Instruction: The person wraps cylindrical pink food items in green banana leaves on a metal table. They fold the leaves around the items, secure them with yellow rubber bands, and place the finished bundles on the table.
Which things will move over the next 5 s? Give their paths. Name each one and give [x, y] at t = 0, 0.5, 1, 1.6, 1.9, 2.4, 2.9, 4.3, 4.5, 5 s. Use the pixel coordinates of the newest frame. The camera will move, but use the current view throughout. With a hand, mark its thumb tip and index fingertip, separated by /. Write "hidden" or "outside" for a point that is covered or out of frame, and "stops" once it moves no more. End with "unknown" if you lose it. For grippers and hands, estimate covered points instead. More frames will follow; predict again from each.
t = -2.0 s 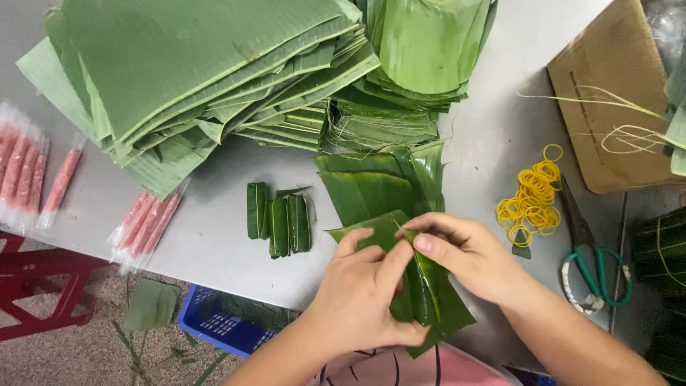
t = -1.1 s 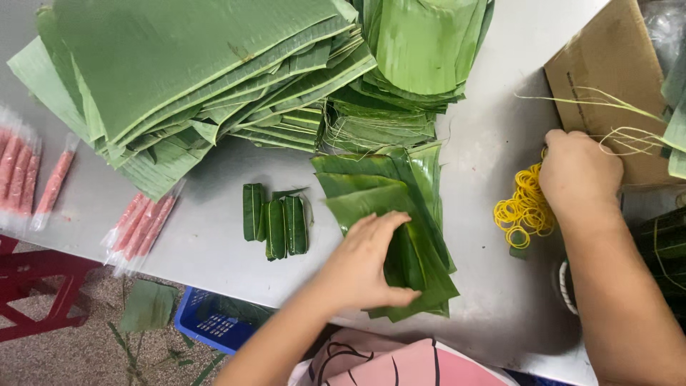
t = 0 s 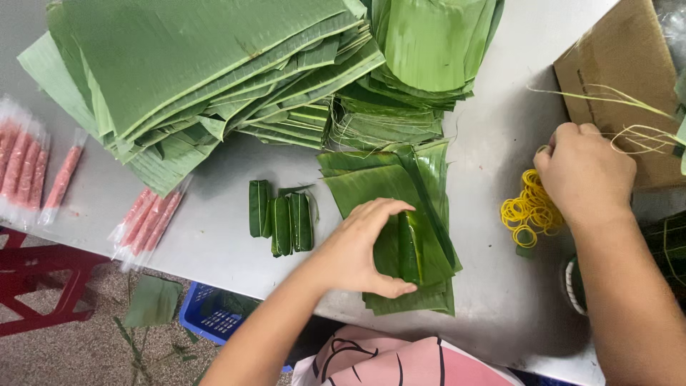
banana leaf bundle: [411, 247] [381, 247] [353, 228] [354, 256] [367, 251] [335, 286] [263, 217] hidden hidden [263, 214]
large banana leaf sheets: [204, 51] [204, 51] [204, 51] [204, 51] [204, 51] [204, 51] [191, 60] [290, 121] [274, 122] [293, 58]
yellow rubber band: [543, 152] [481, 197] [370, 277] [377, 266] [380, 260] [313, 286] hidden hidden hidden hidden
left hand: [406, 289]/[408, 207] [357, 287]/[381, 205] [375, 283]/[331, 191] [383, 281]/[315, 225] [388, 289]/[325, 211] [326, 338]/[320, 230] [258, 267]/[257, 217] [235, 185]/[245, 165] [228, 206]/[225, 180] [111, 261]/[79, 228]
right hand: [546, 150]/[561, 147] [401, 244]/[406, 243] [398, 311]/[399, 306] [433, 241]/[391, 211] [386, 276]/[364, 245] [347, 234]/[345, 249] [218, 108]/[209, 58] [359, 116]/[339, 132] [312, 111]/[304, 121] [319, 65]/[309, 103]

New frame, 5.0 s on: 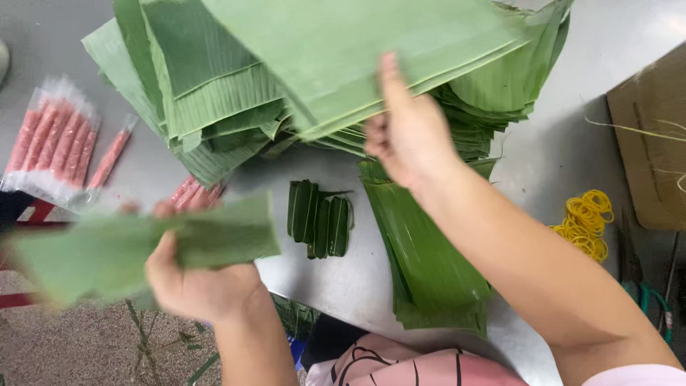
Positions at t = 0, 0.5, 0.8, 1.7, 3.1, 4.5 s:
banana leaf bundle: [434, 252] [434, 252] [434, 252] [434, 252] [434, 252] [437, 233]
torn banana leaf piece: [145, 244] [392, 284] [422, 294] [421, 241] [426, 230] hidden
left hand: [173, 234]/[145, 198] [348, 231]/[374, 223] [418, 270]/[422, 263] [211, 195]/[198, 192] [425, 246]/[422, 223] [428, 255]/[425, 241]
right hand: [394, 63]/[370, 101] [400, 274]/[371, 256] [423, 298]/[419, 246] [436, 285]/[411, 261] [444, 251]/[441, 237] [445, 273]/[442, 250]

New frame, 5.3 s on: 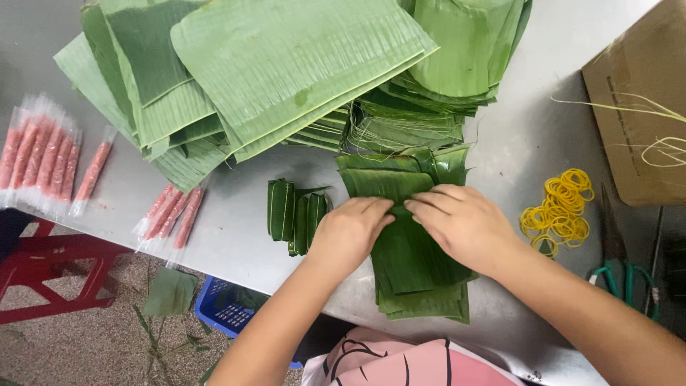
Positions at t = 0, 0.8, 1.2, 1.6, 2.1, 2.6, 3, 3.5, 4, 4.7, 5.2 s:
banana leaf bundle: [399, 206] [390, 220] [417, 239] [414, 259] [417, 278] [445, 274] [461, 287] [445, 282] [432, 295] [307, 214] [394, 256]
yellow rubber band: hidden hidden hidden hidden hidden hidden hidden [571, 220] [442, 245] [370, 260] [400, 267]
left hand: [390, 222]/[388, 202] [410, 233]/[403, 203] [412, 284]/[404, 198] [413, 274]/[414, 218] [398, 271]/[437, 259] [426, 308]/[443, 238] [456, 328]/[449, 244] [438, 331]/[429, 235] [419, 342]/[410, 239] [328, 252]/[317, 188] [423, 293]/[367, 212]
right hand: [420, 228]/[409, 206] [414, 249]/[406, 201] [421, 282]/[414, 216] [420, 289]/[407, 241] [408, 287]/[403, 257] [456, 252]/[443, 242] [474, 266]/[460, 244] [556, 222]/[563, 214] [463, 241]/[455, 249] [427, 348]/[419, 329] [420, 278]/[394, 246]

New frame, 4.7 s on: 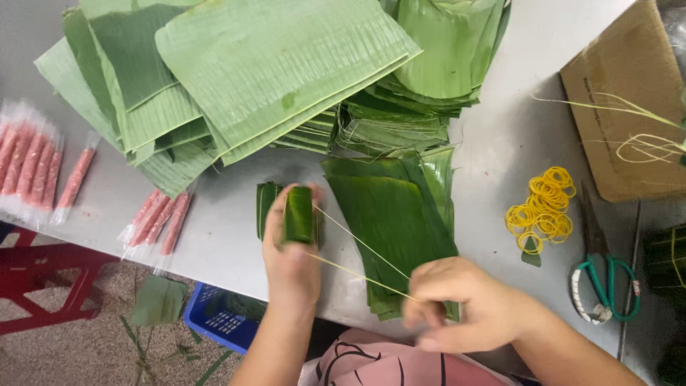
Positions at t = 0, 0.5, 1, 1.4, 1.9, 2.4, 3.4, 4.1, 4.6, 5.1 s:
banana leaf bundle: [299, 216] [385, 256] [396, 302] [295, 220] [297, 227] stops
banana leaf wrapper: hidden hidden hidden hidden hidden hidden hidden [508, 190] [410, 241] [392, 260]
glossy banana leaf piece: hidden [391, 207] [391, 207] [391, 207] [424, 209] [415, 212] [384, 213] [375, 205] [365, 196] [345, 218]
yellow rubber band: [362, 261] [391, 268] [420, 295] hidden hidden hidden hidden hidden hidden hidden
left hand: [320, 254]/[308, 191] [415, 293]/[358, 213] [387, 365]/[401, 251] [294, 266]/[300, 209] [376, 256]/[368, 224] [407, 268]/[385, 216] [371, 246]/[369, 251] [341, 234]/[337, 234] [371, 241]/[363, 211] [229, 147]/[184, 122]
right hand: [420, 347]/[412, 328] [412, 278]/[385, 247] [420, 259]/[403, 267] [407, 298]/[393, 254] [465, 254]/[457, 239] [439, 277]/[436, 249] [401, 269]/[408, 225] [545, 213]/[555, 191] [441, 249]/[461, 209] [367, 190]/[362, 153]

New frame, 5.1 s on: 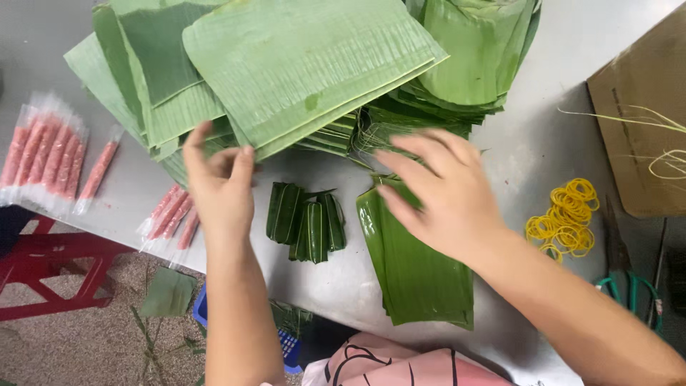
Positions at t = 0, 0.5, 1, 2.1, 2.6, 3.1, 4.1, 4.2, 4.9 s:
large banana leaf sheets: [311, 66] [345, 75] [320, 107] [301, 63] stops
torn banana leaf piece: hidden hidden hidden [332, 228] [400, 300] [403, 268] [430, 240] stops
pink food stick in plastic: [190, 228] [190, 228] [190, 228] [190, 228] [190, 228] [190, 228] [413, 259] [419, 264] [428, 262]
left hand: [250, 144]/[208, 118] [255, 185]/[254, 141] [278, 188]/[284, 162] [344, 263]/[348, 249] [402, 274]/[413, 251] [386, 286]/[379, 261] [378, 252]/[397, 250] [381, 255]/[402, 263] [418, 283]/[420, 263]
right hand: [385, 192]/[382, 155] [400, 72]/[402, 37] [416, 145]/[412, 121] [344, 181]/[322, 162] [402, 281]/[412, 255] [438, 274]/[428, 249] [452, 273]/[446, 276] [461, 267]/[461, 284] [442, 283]/[437, 265]

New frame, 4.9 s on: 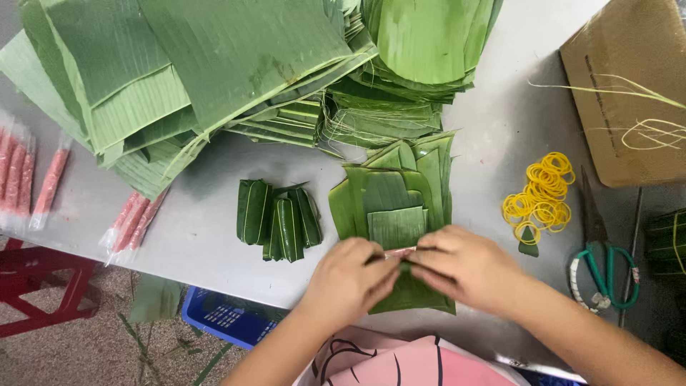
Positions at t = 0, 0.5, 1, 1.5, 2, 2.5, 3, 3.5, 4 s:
banana leaf wrapper: [386, 190] [386, 190] [399, 255] [392, 243] [394, 226] [393, 207] [371, 208] [385, 242] [405, 258]
left hand: [392, 274]/[392, 254] [385, 246]/[380, 230] [382, 305]/[386, 287] [379, 251]/[379, 227] [392, 241]/[385, 227] [384, 223]/[382, 203] [390, 227]/[375, 189] [394, 250]/[392, 219] [407, 311]/[390, 209]
right hand: [416, 271]/[410, 253] [411, 245]/[408, 225] [408, 244]/[401, 220] [411, 260]/[404, 242] [409, 242]/[406, 225] [414, 226]/[402, 204] [416, 217]/[404, 180] [409, 290]/[393, 242] [418, 306]/[409, 221]

